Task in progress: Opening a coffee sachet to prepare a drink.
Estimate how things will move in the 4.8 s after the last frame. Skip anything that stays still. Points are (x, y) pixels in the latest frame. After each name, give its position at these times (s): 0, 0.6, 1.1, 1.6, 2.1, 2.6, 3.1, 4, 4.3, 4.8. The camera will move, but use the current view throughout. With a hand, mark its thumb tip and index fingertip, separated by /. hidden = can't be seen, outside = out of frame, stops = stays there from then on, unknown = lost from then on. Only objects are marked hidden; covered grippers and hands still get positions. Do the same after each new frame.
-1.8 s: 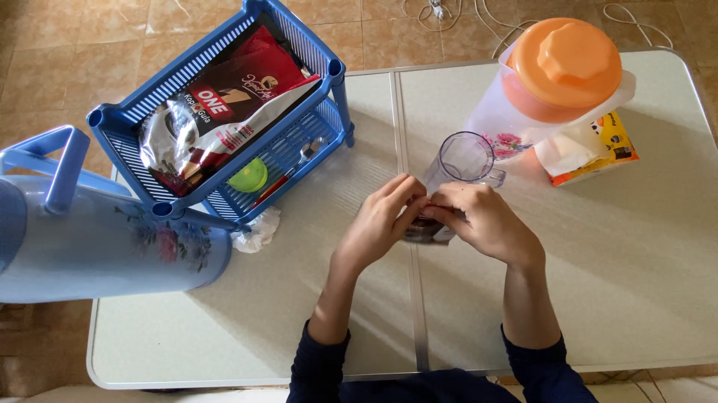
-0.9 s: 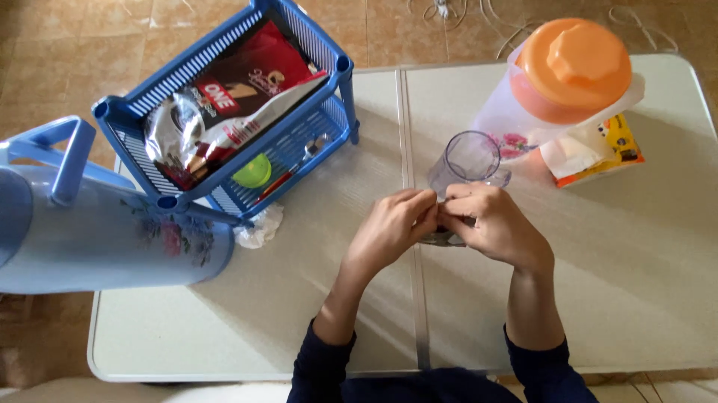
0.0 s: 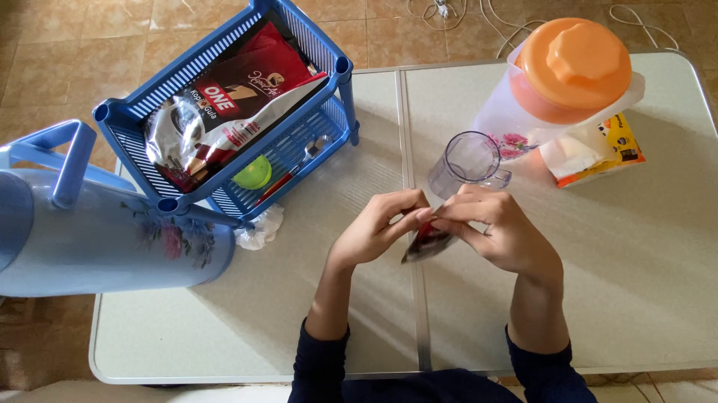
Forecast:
small red and black coffee sachet: (429, 240) (439, 259) (445, 253) (432, 234) (439, 229) (439, 223) (452, 259) (446, 218) (443, 232) (442, 217)
left hand: (428, 213)/(422, 218) (435, 232)/(427, 231) (435, 214)/(431, 210) (427, 201)/(424, 195) (427, 208)/(431, 194) (434, 202)/(430, 192) (440, 233)/(445, 226) (441, 219)/(437, 212) (435, 220)/(436, 207) (440, 205)/(425, 204)
right hand: (439, 227)/(435, 219) (436, 241)/(447, 235) (442, 209)/(447, 221) (437, 206)/(440, 204) (440, 211)/(442, 204) (444, 210)/(441, 200) (457, 236)/(461, 231) (436, 235)/(438, 220) (440, 224)/(436, 217) (439, 217)/(438, 209)

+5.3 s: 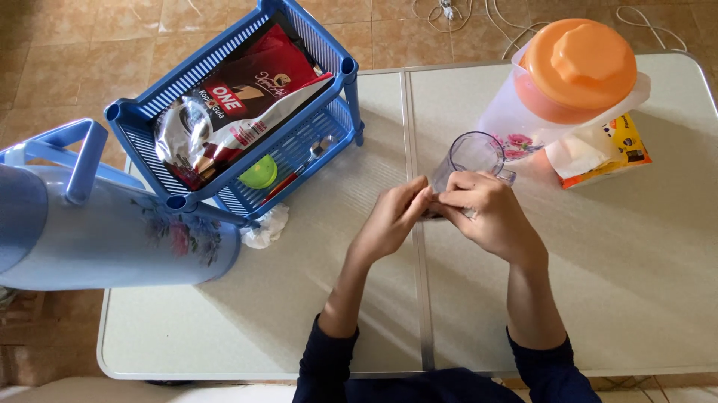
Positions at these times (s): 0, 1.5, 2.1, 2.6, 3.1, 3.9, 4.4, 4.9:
small red and black coffee sachet: (435, 212) (438, 250) (429, 224) (426, 220) (429, 220) (426, 233) (432, 228) (427, 223)
left hand: (428, 187)/(422, 204) (433, 207)/(423, 214) (426, 208)/(423, 200) (427, 203)/(415, 203) (428, 206)/(421, 202) (425, 218)/(428, 205) (431, 218)/(428, 204) (426, 208)/(416, 203)
right hand: (436, 209)/(436, 200) (435, 213)/(439, 221) (433, 217)/(429, 209) (434, 219)/(427, 208) (434, 219)/(428, 207) (437, 225)/(436, 215) (435, 220)/(438, 210) (431, 220)/(436, 209)

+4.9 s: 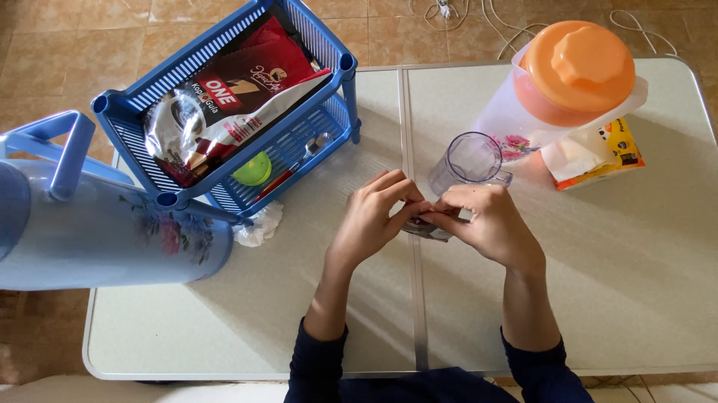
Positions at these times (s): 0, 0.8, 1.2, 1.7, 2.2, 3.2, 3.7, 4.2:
left hand: (424, 209)/(414, 204) (418, 193)/(409, 191) (427, 215)/(419, 204) (418, 220)/(425, 207) (421, 212)/(427, 198) (416, 210)/(418, 200) (417, 204)/(416, 199) (415, 217)/(414, 207)

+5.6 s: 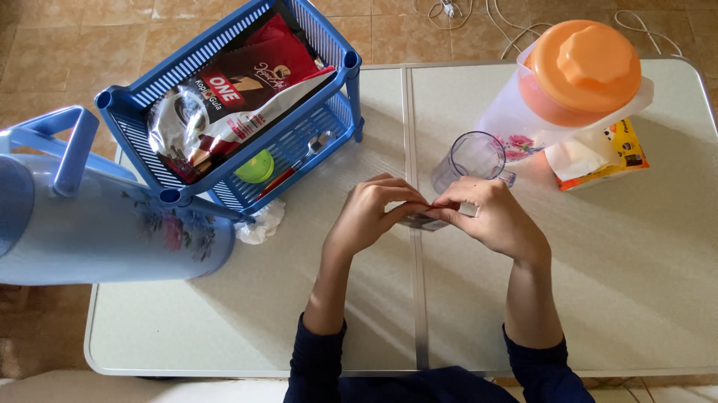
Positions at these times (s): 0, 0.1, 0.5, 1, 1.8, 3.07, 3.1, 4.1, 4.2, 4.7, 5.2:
small red and black coffee sachet: (424, 218) (424, 215) (420, 218) (418, 217) (419, 209) (426, 230) (424, 231) (429, 219) (428, 217) (424, 230) (411, 226)
left hand: (417, 211)/(422, 199) (417, 213)/(421, 201) (417, 214)/(418, 201) (411, 213)/(411, 202) (418, 200)/(427, 189) (432, 219)/(430, 204) (433, 220)/(428, 206) (424, 209)/(415, 209) (423, 206)/(413, 209) (434, 209)/(430, 220) (421, 192)/(413, 203)

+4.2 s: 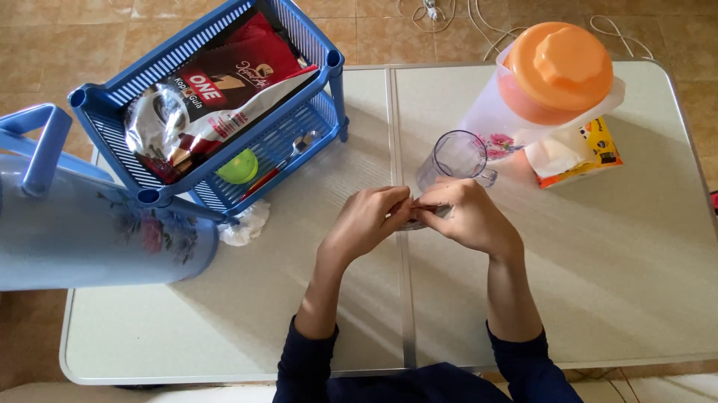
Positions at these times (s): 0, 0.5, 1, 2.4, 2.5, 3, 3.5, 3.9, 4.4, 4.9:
small red and black coffee sachet: (416, 217) (413, 230) (400, 225) (401, 193) (401, 210) (410, 226) (410, 231) (431, 236) (443, 234) (410, 228)
left hand: (411, 206)/(402, 209) (423, 209)/(418, 220) (410, 192)/(401, 202) (350, 165)/(364, 186) (371, 162)/(380, 181) (405, 211)/(402, 198) (408, 196)/(405, 202) (419, 197)/(415, 196) (413, 199)/(408, 197) (411, 208)/(404, 206)
right hand: (418, 216)/(417, 210) (422, 218)/(424, 209) (412, 211)/(411, 206) (439, 161)/(424, 162) (425, 174)/(416, 180) (408, 197)/(410, 199) (414, 203)/(412, 210) (422, 194)/(418, 200) (424, 188)/(411, 190) (414, 217)/(410, 208)

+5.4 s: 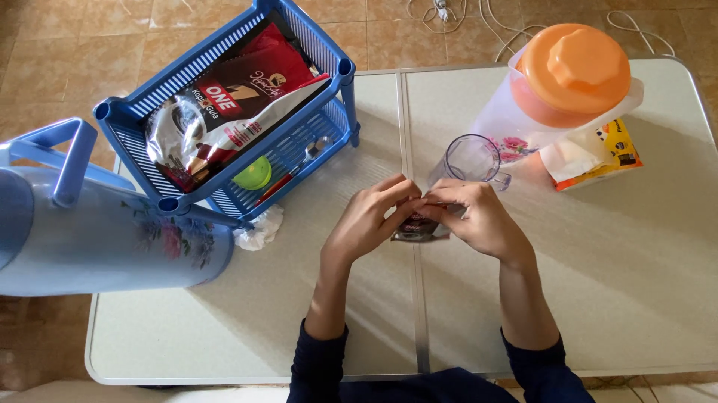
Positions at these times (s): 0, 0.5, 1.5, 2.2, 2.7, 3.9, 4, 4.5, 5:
small red and black coffee sachet: (418, 225) (418, 215) (426, 223) (422, 210) (426, 237) (415, 228) (418, 227) (426, 233) (426, 255)
left hand: (420, 205)/(416, 201) (417, 200)/(409, 205) (426, 198)/(422, 203) (413, 185)/(405, 198) (420, 211)/(419, 207) (421, 205)/(409, 209) (422, 205)/(411, 207) (428, 216)/(427, 207) (424, 212)/(419, 216)
right hand: (422, 215)/(416, 202) (424, 213)/(418, 203) (428, 212)/(426, 200) (425, 207)/(427, 198) (429, 217)/(431, 212) (425, 219)/(424, 210) (425, 218)/(424, 210) (434, 219)/(430, 212) (433, 215)/(438, 225)

